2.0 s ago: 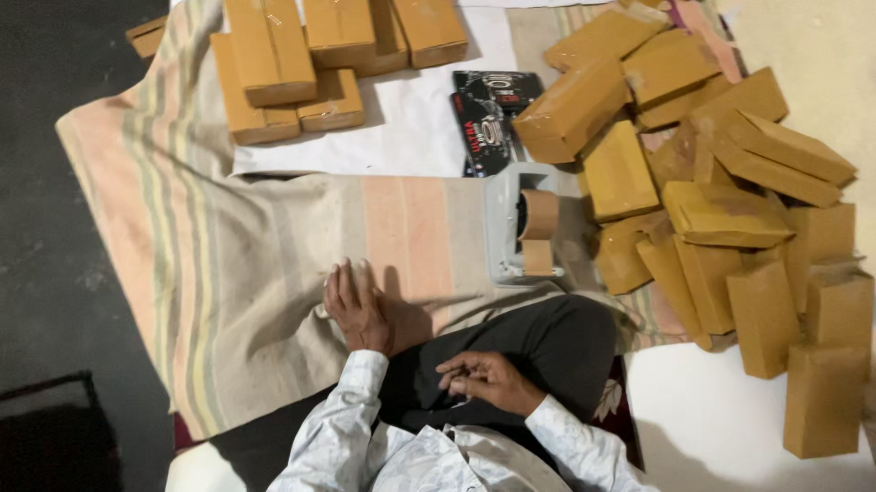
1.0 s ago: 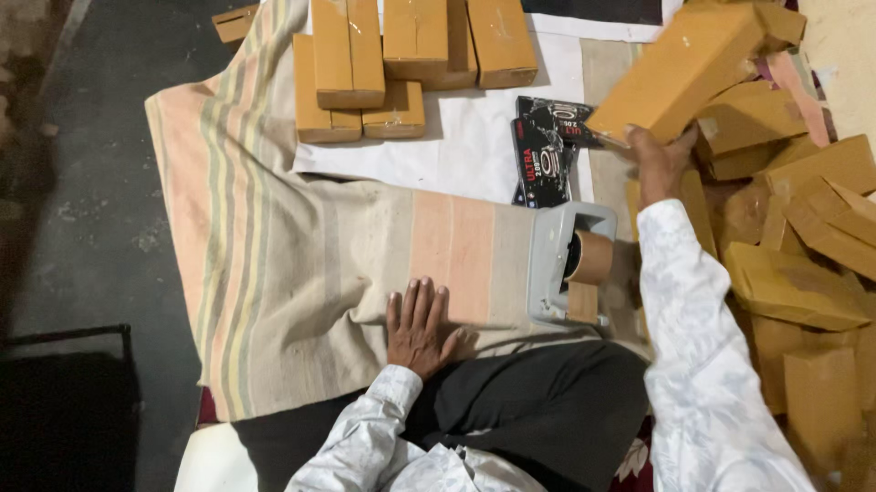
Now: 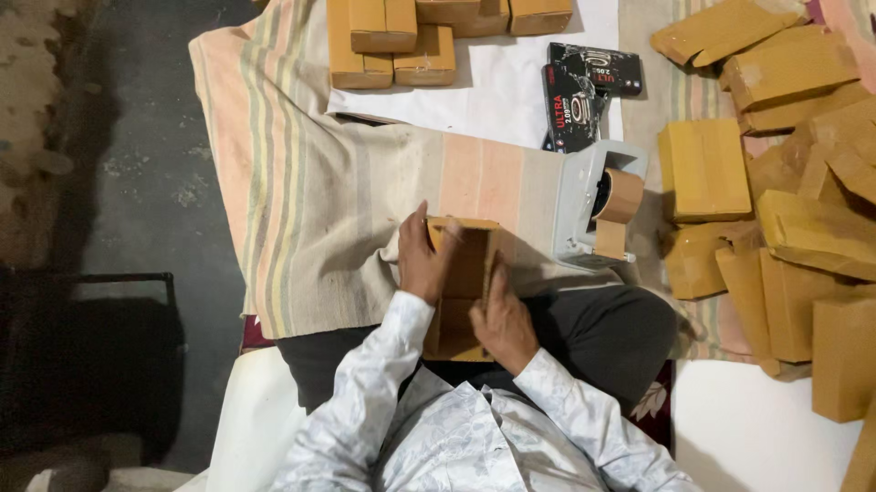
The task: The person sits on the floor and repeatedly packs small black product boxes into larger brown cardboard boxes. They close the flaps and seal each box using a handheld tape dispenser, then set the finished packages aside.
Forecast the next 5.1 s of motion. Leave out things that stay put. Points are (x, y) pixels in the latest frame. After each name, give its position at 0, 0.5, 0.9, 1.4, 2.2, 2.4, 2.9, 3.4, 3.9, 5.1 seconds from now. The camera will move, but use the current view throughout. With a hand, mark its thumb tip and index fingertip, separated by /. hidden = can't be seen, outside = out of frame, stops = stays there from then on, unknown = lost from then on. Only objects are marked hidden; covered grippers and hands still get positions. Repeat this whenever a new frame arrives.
brown cardboard box: (461, 287) (474, 221) (474, 207) (470, 206) (479, 194) (480, 194) (478, 201) (475, 189) (499, 186) (502, 201)
black ULTRA product box: (569, 104) (569, 104) (569, 104) (571, 95) (553, 205) (532, 268) (492, 218) (476, 199) (469, 189) (507, 191)
left hand: (456, 225)/(419, 204) (433, 200)/(424, 192) (451, 182)/(416, 164) (446, 184)/(421, 170) (459, 200)/(406, 154) (456, 206)/(409, 160) (448, 213)/(428, 202) (411, 196)/(402, 208) (522, 217)/(540, 181) (507, 209)/(506, 143)
right hand: (472, 302)/(500, 259) (520, 219)/(529, 210) (520, 205)/(536, 189) (551, 120)/(608, 83) (569, 270)/(583, 184) (549, 331)/(554, 248) (502, 267)/(504, 195) (505, 187)/(514, 155) (559, 213)/(565, 225) (534, 214)/(555, 204)

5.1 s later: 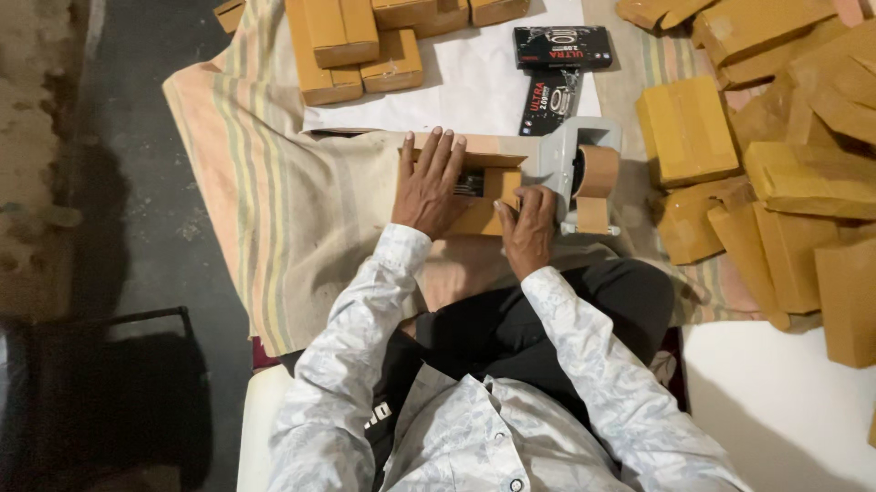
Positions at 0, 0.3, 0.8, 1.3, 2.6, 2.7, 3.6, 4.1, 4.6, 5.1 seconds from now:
strip of brown tape: hidden hidden hidden hidden (598, 231) (596, 236) (573, 258) (527, 275) (459, 191) (470, 182)
left hand: (472, 200)/(457, 136) (475, 215)/(457, 161) (501, 240)/(511, 180) (515, 247)/(558, 202) (522, 227)/(561, 193) (524, 227)/(559, 192) (519, 220)/(560, 190) (489, 224)/(472, 155) (436, 214)/(418, 179) (453, 229)/(438, 171)
right hand: (500, 202)/(519, 189) (503, 216)/(522, 189) (623, 240)/(627, 240) (596, 207)/(588, 214) (607, 238)/(601, 248) (603, 249)/(597, 259) (576, 257)/(565, 267) (537, 279)/(532, 281) (457, 178)/(476, 190) (461, 175)/(492, 172)

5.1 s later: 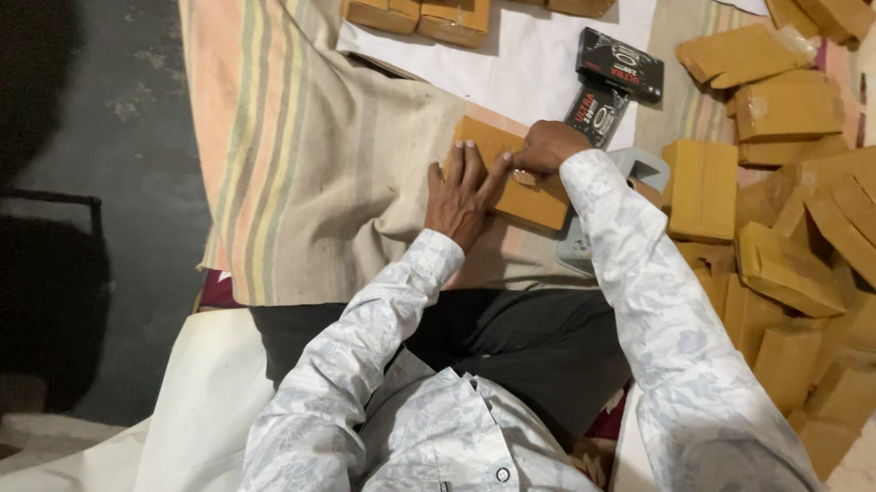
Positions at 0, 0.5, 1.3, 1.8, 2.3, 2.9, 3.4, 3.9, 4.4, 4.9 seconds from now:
brown cardboard box: (509, 174) (515, 171) (516, 174) (519, 175) (526, 181) (524, 182) (517, 177) (517, 187) (503, 191) (491, 183)
strip of brown tape: (523, 175) (521, 160) (523, 179) (532, 194) stops
left hand: (490, 217)/(502, 154) (482, 210)/(492, 149) (487, 212)/(512, 152) (483, 206)/(503, 153) (475, 195)/(484, 167) (472, 196)/(491, 149) (522, 150)/(519, 123) (521, 152)/(498, 143) (492, 183)/(463, 172) (511, 165)/(522, 130)
right hand: (510, 163)/(541, 170) (564, 164)/(608, 168) (523, 186)/(527, 181) (511, 242)/(513, 227) (472, 221)/(502, 151) (471, 220)/(505, 148) (510, 174)/(528, 134) (554, 167)/(579, 154) (511, 202)/(556, 187) (520, 149)/(539, 123)

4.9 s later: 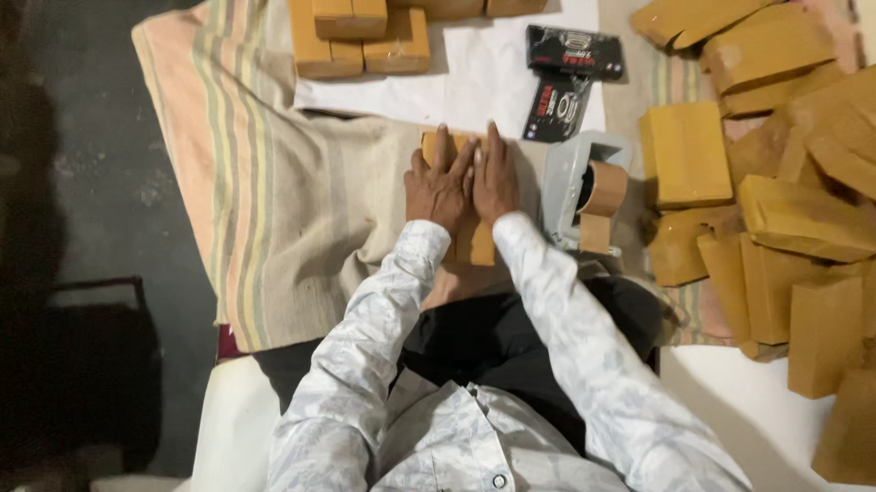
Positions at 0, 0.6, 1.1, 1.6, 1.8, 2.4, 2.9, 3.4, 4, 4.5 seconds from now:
brown cardboard box: (458, 195) (461, 197) (461, 195) (461, 196) (460, 206) (461, 196) (466, 206) (482, 201) (415, 170) (416, 172)
grey tape dispenser with brown tape: (586, 194) (586, 194) (586, 194) (586, 194) (586, 194) (586, 194) (586, 194) (618, 227) (609, 219) (591, 201)
left hand: (470, 174)/(473, 139) (471, 174)/(468, 137) (471, 167)/(466, 129) (481, 162)/(460, 123) (480, 162)/(442, 124) (412, 188)/(385, 187) (415, 190)/(394, 185) (496, 252)/(518, 181) (431, 219)/(444, 147) (432, 217)/(446, 148)
right hand: (481, 157)/(494, 129) (476, 207)/(485, 173) (479, 190)/(484, 154) (468, 248)/(482, 216) (478, 248)/(491, 218) (429, 155)/(448, 121) (551, 186)/(567, 161) (649, 219)/(646, 231) (617, 215)/(616, 206) (583, 195)/(634, 166)

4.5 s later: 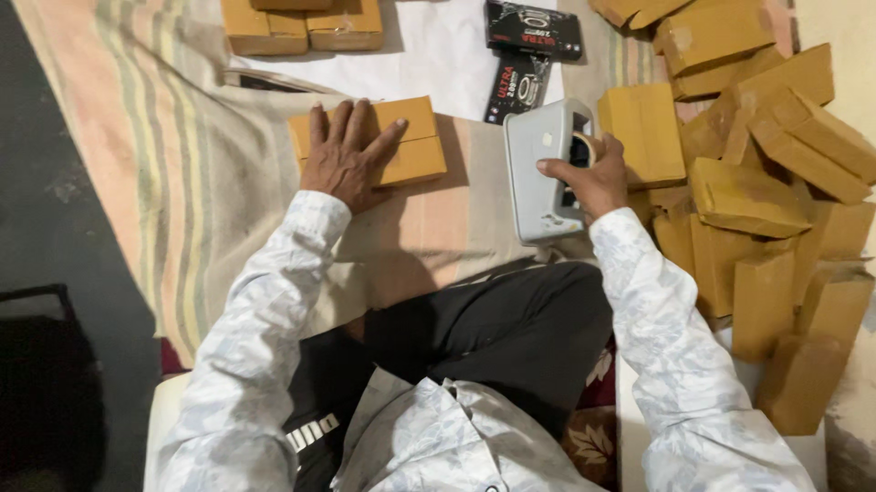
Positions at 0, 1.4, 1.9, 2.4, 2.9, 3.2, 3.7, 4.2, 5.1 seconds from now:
brown cardboard box: (370, 145) (386, 154) (400, 152) (399, 152) (394, 154) (389, 202) (387, 171) (389, 172) (407, 173)
grey tape dispenser with brown tape: (553, 171) (522, 161) stops
left hand: (390, 194)/(401, 118) (402, 212)/(427, 120) (398, 205)/(395, 113) (406, 204)/(363, 102) (392, 140)/(340, 86) (377, 210)/(330, 153) (400, 248)/(376, 194) (384, 228)/(300, 146) (332, 153)/(330, 146)
right hand: (545, 165)/(594, 134) (422, 189)/(456, 136) (397, 139)/(430, 92) (403, 123)/(423, 89) (417, 147)/(443, 123) (437, 179)/(456, 162) (421, 171)/(437, 127) (368, 142)/(381, 89) (322, 120)/(340, 117)

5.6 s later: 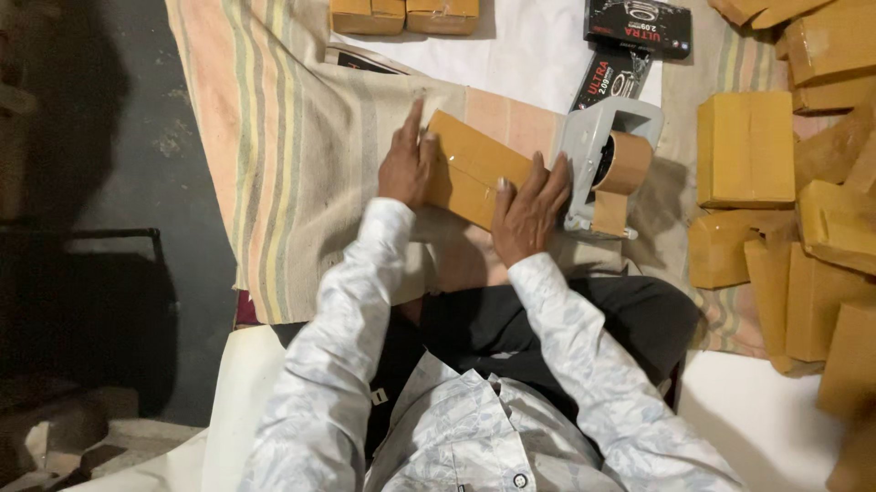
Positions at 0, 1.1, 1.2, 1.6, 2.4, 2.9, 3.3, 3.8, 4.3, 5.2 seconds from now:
brown cardboard box: (482, 174) (474, 180) (473, 179) (461, 155) (457, 69) outside outside stops
left hand: (432, 132)/(417, 98) (447, 204)/(426, 196) (455, 207)/(426, 192) (480, 223)/(465, 177) (458, 241)/(432, 203) (465, 239)/(441, 200) (466, 242)/(439, 205) (470, 244)/(455, 208) (499, 268)/(498, 233) (495, 267)/(495, 229)
right hand: (504, 180)/(540, 152) (493, 224)/(511, 197) (500, 215)/(514, 192) (503, 187)/(511, 158) (491, 137)/(489, 128) outside (414, 228)/(405, 206) (521, 319)/(506, 307) (505, 308)/(493, 300) (503, 303)/(492, 296)

